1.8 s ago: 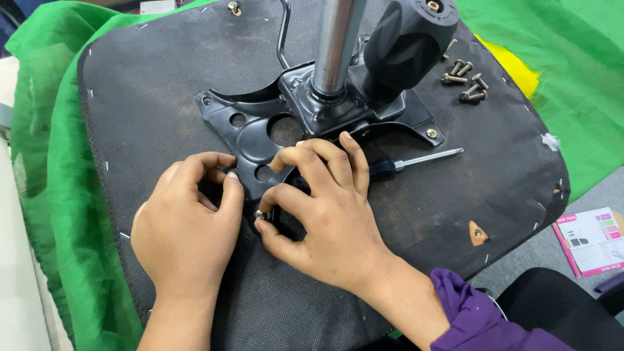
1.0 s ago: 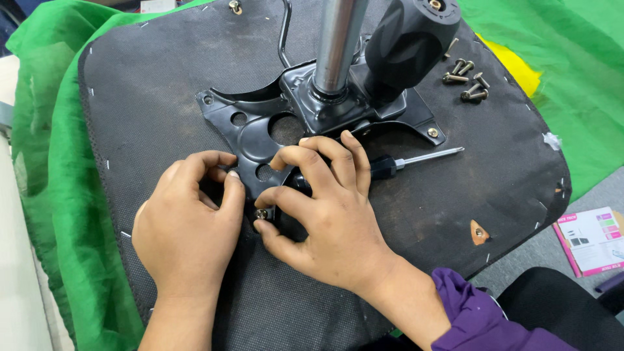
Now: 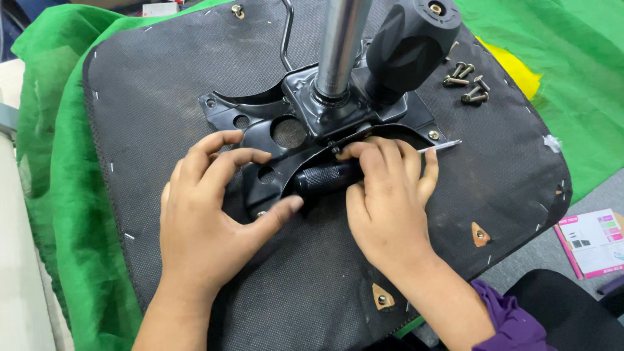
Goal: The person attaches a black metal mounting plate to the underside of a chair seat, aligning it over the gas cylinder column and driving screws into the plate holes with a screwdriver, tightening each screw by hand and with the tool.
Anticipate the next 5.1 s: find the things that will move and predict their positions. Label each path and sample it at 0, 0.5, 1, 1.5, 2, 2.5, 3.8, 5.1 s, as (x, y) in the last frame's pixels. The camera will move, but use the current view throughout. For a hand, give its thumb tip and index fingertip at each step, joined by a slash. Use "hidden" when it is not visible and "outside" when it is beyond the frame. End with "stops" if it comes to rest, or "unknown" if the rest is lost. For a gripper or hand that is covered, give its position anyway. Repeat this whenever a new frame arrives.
black-handled screwdriver: (357, 169) (324, 198) (283, 127) (307, 128) (302, 128) (283, 143) (260, 140) (270, 144)
left hand: (297, 211)/(262, 164) (303, 249)/(274, 179) (285, 219)/(268, 202) (280, 223)/(271, 179) (268, 218)/(267, 167) (270, 212)/(262, 177) (263, 224)/(249, 201) (263, 223)/(256, 179)
right hand: (359, 186)/(350, 153) (319, 202)/(312, 151) (262, 178)/(255, 121) (277, 162)/(284, 102) (266, 168)/(280, 104) (255, 181)/(266, 115) (261, 185)/(241, 134) (238, 186)/(267, 120)

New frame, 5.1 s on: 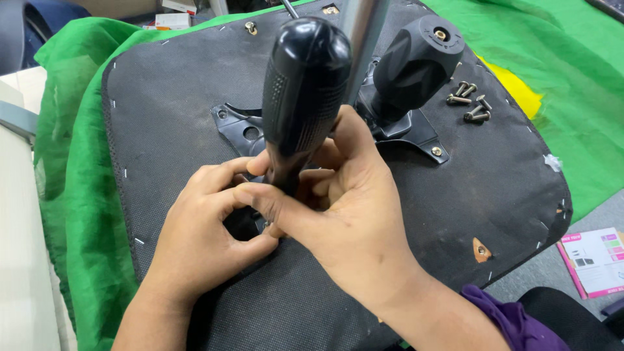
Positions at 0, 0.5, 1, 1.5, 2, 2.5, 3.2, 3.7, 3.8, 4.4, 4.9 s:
black-handled screwdriver: (290, 154) (290, 143) (247, 160) (266, 164) (270, 170) (266, 160) (289, 143) (282, 171) (292, 157) (266, 154) (279, 169)
left hand: (274, 231)/(268, 188) (274, 229)/(261, 211) (277, 233)/(269, 202) (278, 232)/(266, 202) (275, 237)/(264, 202) (274, 235)/(267, 201) (272, 233)/(259, 217) stops
right hand: (258, 192)/(286, 132) (264, 181)/(274, 133) (246, 202)/(256, 147) (266, 207)/(264, 163) (248, 215)/(275, 159) (268, 209)/(270, 151) (286, 186)/(272, 145) (247, 217)/(273, 156) (253, 207)/(271, 147) (272, 196)/(262, 145) (261, 216)/(270, 166)

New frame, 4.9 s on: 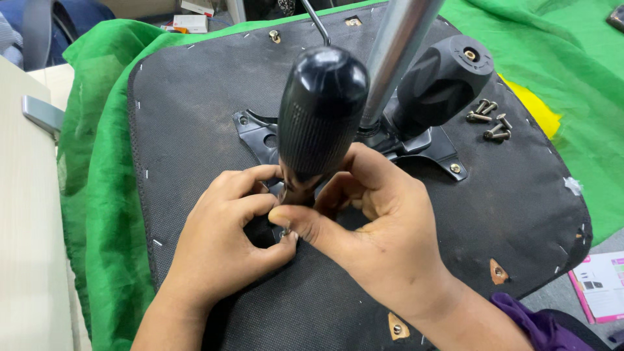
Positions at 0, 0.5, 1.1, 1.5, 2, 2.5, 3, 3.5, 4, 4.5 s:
black-handled screwdriver: (303, 174) (276, 175) (299, 161) (290, 166) (290, 187) (281, 178) (317, 170) (287, 184) (289, 194) (289, 180)
left hand: (289, 238)/(276, 215) (290, 239)/(273, 214) (291, 239)/(282, 214) (293, 239)/(273, 217) (291, 242)/(286, 213) (289, 241)/(281, 210) (289, 235)/(270, 227) (287, 239)/(283, 212) stops
right hand: (283, 219)/(294, 170) (275, 229)/(264, 171) (279, 216)/(279, 153) (292, 216)/(274, 164) (273, 234)/(276, 168) (284, 226)/(274, 173) (292, 215)/(289, 170) (283, 227)/(279, 182) (271, 238)/(270, 190) (286, 224)/(273, 181)

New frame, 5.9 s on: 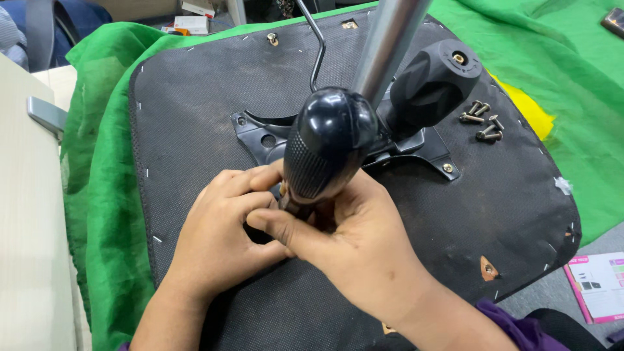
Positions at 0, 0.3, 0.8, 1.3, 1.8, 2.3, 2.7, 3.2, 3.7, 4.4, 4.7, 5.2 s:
black-handled screwdriver: (308, 190) (289, 174) (286, 173) (294, 166) (292, 168) (286, 164) (305, 166) (300, 149) (332, 114) (370, 197) (340, 209) (340, 209)
left hand: (292, 244)/(284, 203) (286, 234)/(270, 219) (286, 236)/(271, 216) (285, 235)/(268, 220) (287, 238)/(282, 202) (256, 211)/(265, 171) (203, 171)/(241, 156) (215, 177)/(247, 159) (238, 185)/(247, 164) (246, 193)/(255, 173) (256, 183)/(254, 158) (252, 150)/(241, 136)
right hand: (265, 227)/(270, 190) (291, 212)/(268, 171) (282, 214)/(280, 167) (293, 212)/(276, 171) (274, 216)/(273, 170) (274, 212)/(277, 156) (267, 212)/(277, 156) (277, 198)/(277, 150) (329, 172)/(331, 118) (384, 207)/(364, 187) (446, 140)/(437, 131) (452, 133)/(458, 115)

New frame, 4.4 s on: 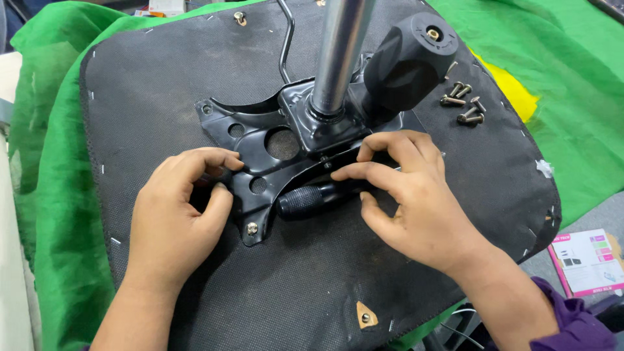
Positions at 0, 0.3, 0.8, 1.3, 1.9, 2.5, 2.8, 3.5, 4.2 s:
black-handled screwdriver: (351, 188) (365, 187) stops
silver screw: (452, 100) (450, 101) (448, 101) (449, 95) (362, 102) (209, 114) (205, 81) (193, 86) (193, 83)
left hand: (223, 187)/(232, 165) (233, 176)/(230, 149) (229, 141)/(216, 126) (225, 137)/(197, 104) (229, 134)/(205, 101) (221, 130)/(193, 101) (221, 123)/(197, 99) (216, 116)/(197, 98) (213, 115)/(198, 98)
right hand: (367, 198)/(346, 178) (432, 127)/(423, 117) (440, 119)/(447, 100) (459, 97)/(463, 98) (285, 174)/(266, 152) (221, 126)/(210, 113) (213, 90)/(203, 75) (206, 94)/(207, 86) (200, 92)/(207, 89)

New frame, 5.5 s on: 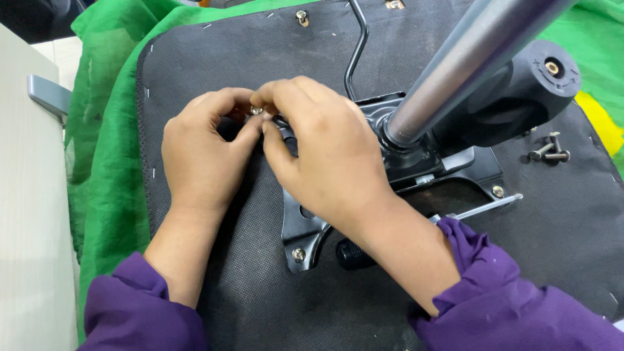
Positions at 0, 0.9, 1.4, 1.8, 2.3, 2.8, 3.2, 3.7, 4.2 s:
left hand: (261, 115)/(255, 100) (262, 127)/(253, 94) (264, 129)/(235, 81) (263, 126)/(242, 94) (265, 124)/(247, 99) (262, 126)/(246, 88) (266, 122)/(244, 85) (267, 122)/(243, 94) (263, 120)/(242, 97)
right hand: (267, 128)/(263, 102) (264, 179)/(254, 128) (267, 176)/(255, 130) (266, 177)/(255, 132) (265, 176)/(256, 131) (265, 176)/(256, 131) (265, 176)/(256, 131) (252, 188)/(272, 184) (242, 210)/(280, 215)

